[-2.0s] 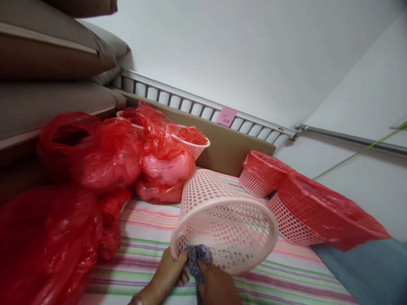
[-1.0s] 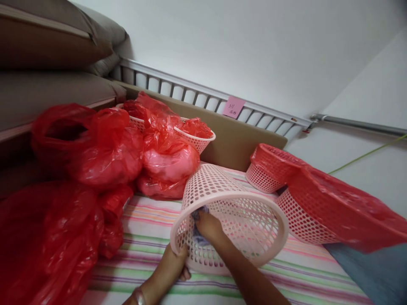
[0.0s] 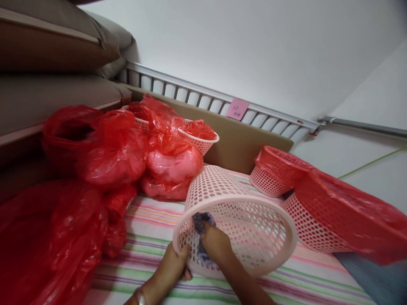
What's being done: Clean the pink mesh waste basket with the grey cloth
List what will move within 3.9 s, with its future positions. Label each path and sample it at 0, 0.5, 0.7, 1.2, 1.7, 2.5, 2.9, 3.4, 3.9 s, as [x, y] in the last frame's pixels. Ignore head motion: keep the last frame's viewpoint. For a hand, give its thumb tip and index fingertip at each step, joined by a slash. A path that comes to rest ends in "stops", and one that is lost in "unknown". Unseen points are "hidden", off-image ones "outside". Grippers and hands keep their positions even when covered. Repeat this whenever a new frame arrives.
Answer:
pink mesh waste basket: [231, 220] [230, 220] [229, 219] [229, 220] [230, 218] [244, 234] [243, 231] [238, 230] [240, 229]
grey cloth: [203, 235] [202, 221] [201, 236] [200, 242] [204, 248] [210, 257] [206, 224] [205, 239] [206, 232]
left hand: [192, 240]/[192, 241] [191, 238]/[192, 242] [192, 239]/[192, 243] [191, 238]/[193, 250] [189, 234]/[191, 239] [199, 251]/[203, 267] [198, 250]/[199, 252] stops
right hand: [205, 232]/[203, 223] [201, 207]/[201, 203] [202, 236]/[199, 229] [206, 246]/[200, 232] unknown

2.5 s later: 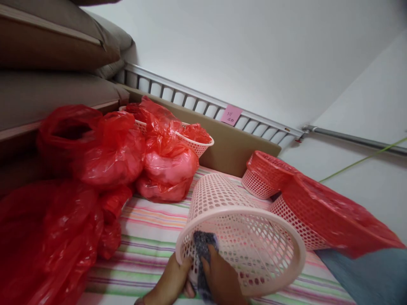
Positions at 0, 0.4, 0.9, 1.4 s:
grey cloth: [204, 257] [201, 225] [199, 239] [200, 233]
left hand: [194, 251]/[197, 267] [193, 250]/[194, 252] stops
right hand: [206, 257]/[206, 247] [200, 208]/[199, 205] [198, 235]/[201, 232] [197, 211]/[199, 214]

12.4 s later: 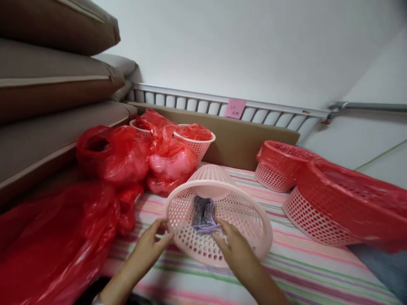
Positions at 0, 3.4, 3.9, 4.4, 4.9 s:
grey cloth: [204, 214] [199, 206] [199, 214] [198, 203] [200, 225]
left hand: [174, 228]/[172, 219] [190, 220]/[187, 217] [189, 222]/[188, 216] [192, 223]/[194, 223] [192, 219]/[193, 218]
right hand: [215, 234]/[216, 220] [199, 201]/[201, 198] [197, 215]/[198, 211] [202, 191]/[204, 187] [202, 229]/[198, 220]

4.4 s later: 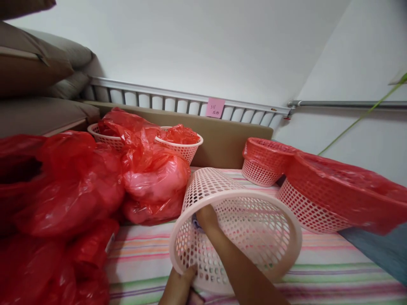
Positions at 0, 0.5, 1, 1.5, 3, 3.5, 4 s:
grey cloth: [196, 222] [205, 254] [205, 239] [201, 227] [198, 255] [199, 241] [200, 226]
left hand: [198, 260]/[198, 256] [198, 258]/[195, 248] [191, 256]/[188, 244] [191, 258]/[186, 246] [192, 260]/[190, 249] [186, 257]/[182, 241] [188, 260]/[185, 252]
right hand: [198, 206]/[199, 199] [210, 261]/[202, 248] [213, 245]/[205, 233] [203, 212]/[198, 204] [207, 272]/[198, 253] [206, 245]/[200, 233] [199, 206]/[196, 202]

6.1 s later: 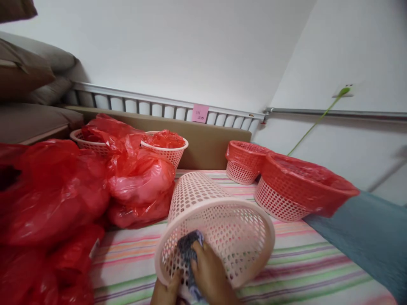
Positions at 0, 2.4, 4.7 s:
grey cloth: [189, 254] [185, 269] [185, 244]
right hand: [198, 259]/[191, 246] [193, 288]/[186, 271] [187, 235]/[185, 224]

